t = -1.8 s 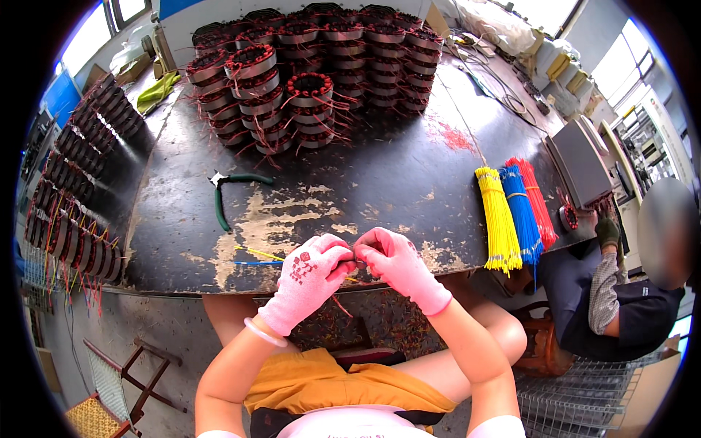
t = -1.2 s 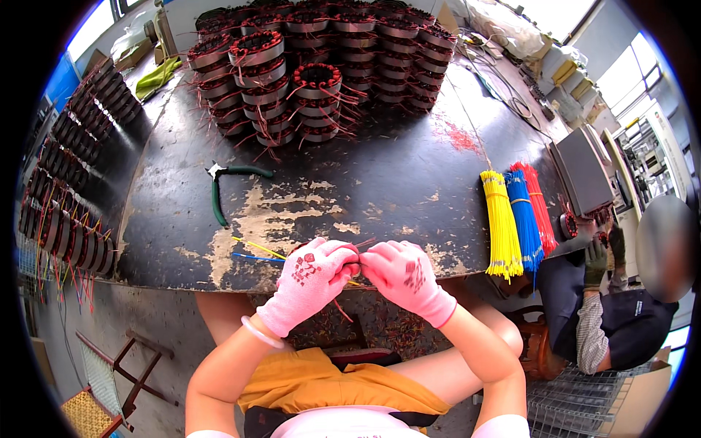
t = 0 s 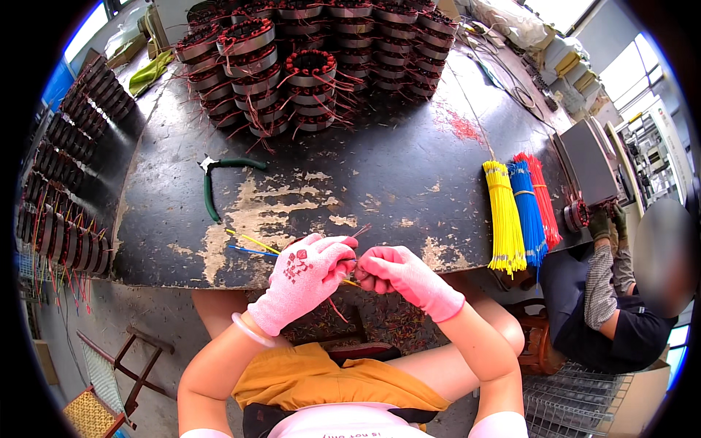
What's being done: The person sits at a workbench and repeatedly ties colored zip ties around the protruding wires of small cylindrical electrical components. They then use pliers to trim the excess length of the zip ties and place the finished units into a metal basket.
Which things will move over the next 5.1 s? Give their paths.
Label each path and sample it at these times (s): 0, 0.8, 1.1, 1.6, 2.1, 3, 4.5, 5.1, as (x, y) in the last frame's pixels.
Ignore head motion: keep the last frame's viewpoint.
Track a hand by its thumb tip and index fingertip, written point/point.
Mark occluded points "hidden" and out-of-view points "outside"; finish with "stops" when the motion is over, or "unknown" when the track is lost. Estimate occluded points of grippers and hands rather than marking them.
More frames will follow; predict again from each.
left hand: (346, 266)/(348, 257) (348, 266)/(350, 261) (340, 272)/(348, 262) (344, 271)/(351, 262) (343, 270)/(351, 262) (317, 253)/(328, 236) (316, 252)/(325, 238) (414, 293)/(428, 261)
right hand: (362, 266)/(358, 271) (365, 261)/(359, 275) (392, 290)/(403, 289) (365, 259)/(361, 276) (367, 272)/(374, 268) (446, 248)/(450, 239) (551, 222)/(553, 223) (510, 272)/(514, 271)

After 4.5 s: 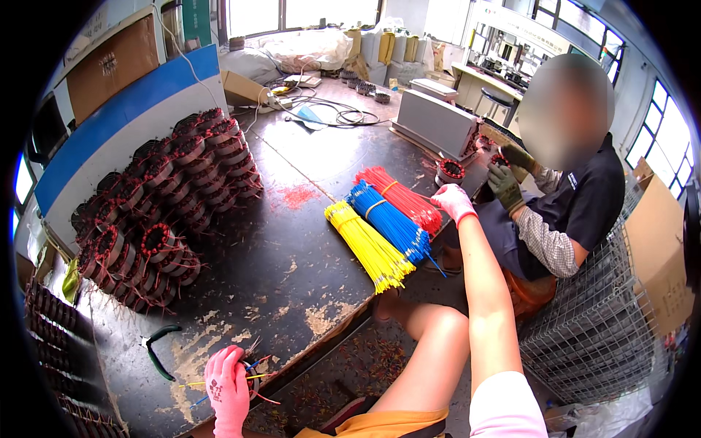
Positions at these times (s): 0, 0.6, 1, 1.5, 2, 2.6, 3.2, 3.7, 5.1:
red lead wire: hidden (261, 308) (194, 392) (223, 384) (222, 378) (222, 381) (231, 378) stops
left hand: (239, 368)/(239, 355) (292, 365)/(266, 345) (239, 376)/(230, 367) (239, 358)/(234, 348) (249, 363)/(248, 357) (257, 363)/(252, 357) (266, 364)/(262, 358) stops
right hand: (430, 200)/(434, 198) (361, 299)/(364, 296) (281, 348)/(278, 341) (252, 351)/(250, 348) (265, 354)/(260, 347) (263, 350)/(260, 348) (279, 359)/(264, 347) (277, 363)/(272, 352) (273, 359)/(271, 349)

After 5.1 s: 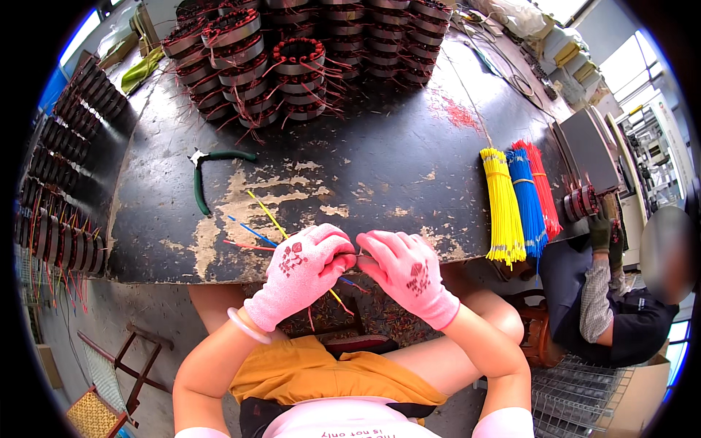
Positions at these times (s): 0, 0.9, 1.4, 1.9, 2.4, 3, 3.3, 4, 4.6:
round motor stator with red windings and lead wires: (313, 272) (314, 272) (313, 273) (310, 272) (312, 271) (305, 261) (310, 261) (325, 271) (305, 242)
green-handled cutting pliers: (208, 168) (208, 168) (208, 168) (208, 168) (208, 168) (208, 168) (208, 168) (207, 170) (404, 244)
red lead wire: (291, 252) (292, 252) (291, 253) (289, 253) (292, 254) (287, 250) (288, 252) (297, 263) (288, 236)
blue lead wire: (296, 256) (296, 258) (294, 260) (292, 257) (293, 258) (290, 255) (287, 252) (291, 251) (287, 238)
left hand: (342, 260)/(347, 253) (340, 262)/(344, 257) (340, 262)/(345, 255) (340, 263)/(345, 256) (341, 260)/(343, 258) (307, 308)/(326, 237) (325, 292)/(332, 232) (349, 280)/(340, 229) (320, 274)/(320, 211)
right hand: (360, 257)/(365, 245) (383, 282)/(395, 279) (362, 269)/(357, 265) (358, 254)/(353, 266) (381, 257)/(387, 254) (342, 245)/(362, 255) (338, 207)/(345, 203) (211, 197)/(239, 160) (410, 259)/(388, 257)

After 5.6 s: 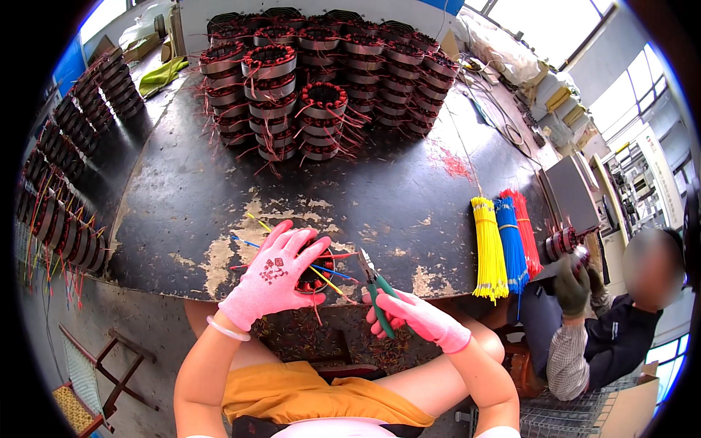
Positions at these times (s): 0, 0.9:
left hand: (318, 297)/(328, 241) (309, 296)/(306, 233)

